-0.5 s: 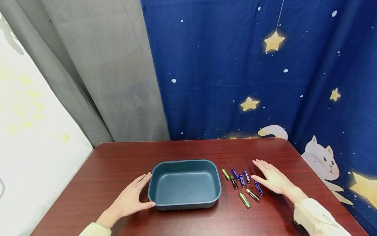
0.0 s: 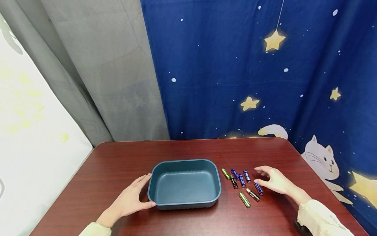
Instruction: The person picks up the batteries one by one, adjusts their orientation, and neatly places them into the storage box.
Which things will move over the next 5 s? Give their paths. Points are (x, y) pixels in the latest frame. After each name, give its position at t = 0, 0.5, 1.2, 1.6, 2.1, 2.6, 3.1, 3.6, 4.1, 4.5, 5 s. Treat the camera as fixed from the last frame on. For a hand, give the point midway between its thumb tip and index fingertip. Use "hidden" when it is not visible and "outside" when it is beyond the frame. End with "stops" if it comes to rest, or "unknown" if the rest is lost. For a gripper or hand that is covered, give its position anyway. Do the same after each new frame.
dark blue battery: (259, 188) (259, 188) (258, 187) (257, 185) (253, 177) (245, 171) (232, 166) (217, 164) (198, 167) (186, 172) (176, 178)
right hand: (252, 176) (255, 186) (255, 190) (254, 188) (251, 180) (242, 174) (229, 169) (213, 166) (194, 169) (182, 174) (172, 180)

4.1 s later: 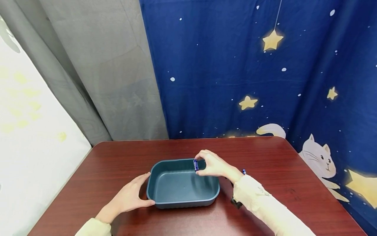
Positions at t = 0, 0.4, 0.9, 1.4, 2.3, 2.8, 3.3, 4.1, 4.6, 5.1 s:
dark blue battery: (196, 165) (184, 170) (174, 176) (168, 182) (161, 186) (158, 187) stops
right hand: (192, 167) (181, 172) (170, 178) (164, 184) (159, 190) (156, 187) (160, 183) (181, 179) (204, 172) (224, 172)

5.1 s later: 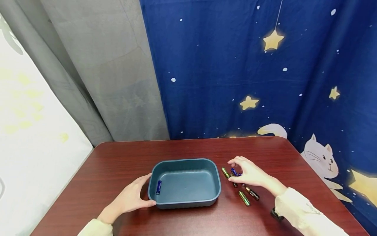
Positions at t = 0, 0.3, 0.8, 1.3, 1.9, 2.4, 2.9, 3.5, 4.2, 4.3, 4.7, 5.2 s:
blue battery with white lettering: (247, 175) (247, 175) (247, 175) (246, 175) (248, 173) (245, 166) (232, 164) (210, 165) (187, 173) (185, 174) (178, 178) (171, 182)
right hand: (225, 172) (237, 174) (245, 176) (243, 176) (244, 176) (242, 169) (228, 167) (206, 168) (183, 175) (181, 177) (173, 181) (167, 184)

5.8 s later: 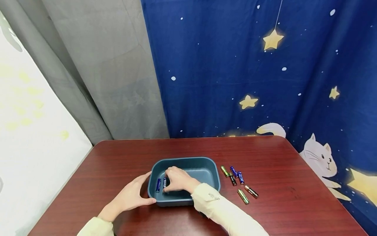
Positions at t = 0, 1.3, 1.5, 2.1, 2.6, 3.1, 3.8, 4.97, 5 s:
right hand: (161, 186) (165, 183) (172, 181) (194, 178) (216, 175) (231, 180) (246, 192) (250, 194) (251, 194)

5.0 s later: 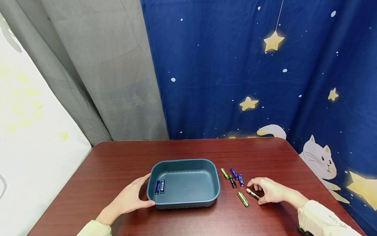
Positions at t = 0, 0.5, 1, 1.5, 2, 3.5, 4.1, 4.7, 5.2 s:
black and gold battery: (253, 194) (253, 194) (254, 193) (249, 182) (238, 173) (184, 172) (172, 178) (167, 185) (165, 186)
right hand: (251, 196) (251, 196) (252, 196) (246, 184) (233, 175) (180, 173) (168, 180) (163, 188) (161, 189)

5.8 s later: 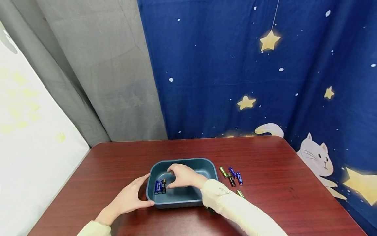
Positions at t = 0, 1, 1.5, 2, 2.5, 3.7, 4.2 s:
green and gold battery: (241, 195) (241, 195) (241, 195) (241, 195) (242, 197) (230, 178) (213, 172)
right hand: (164, 181) (216, 177) (234, 192) (239, 198) (239, 200) (227, 181) (210, 174)

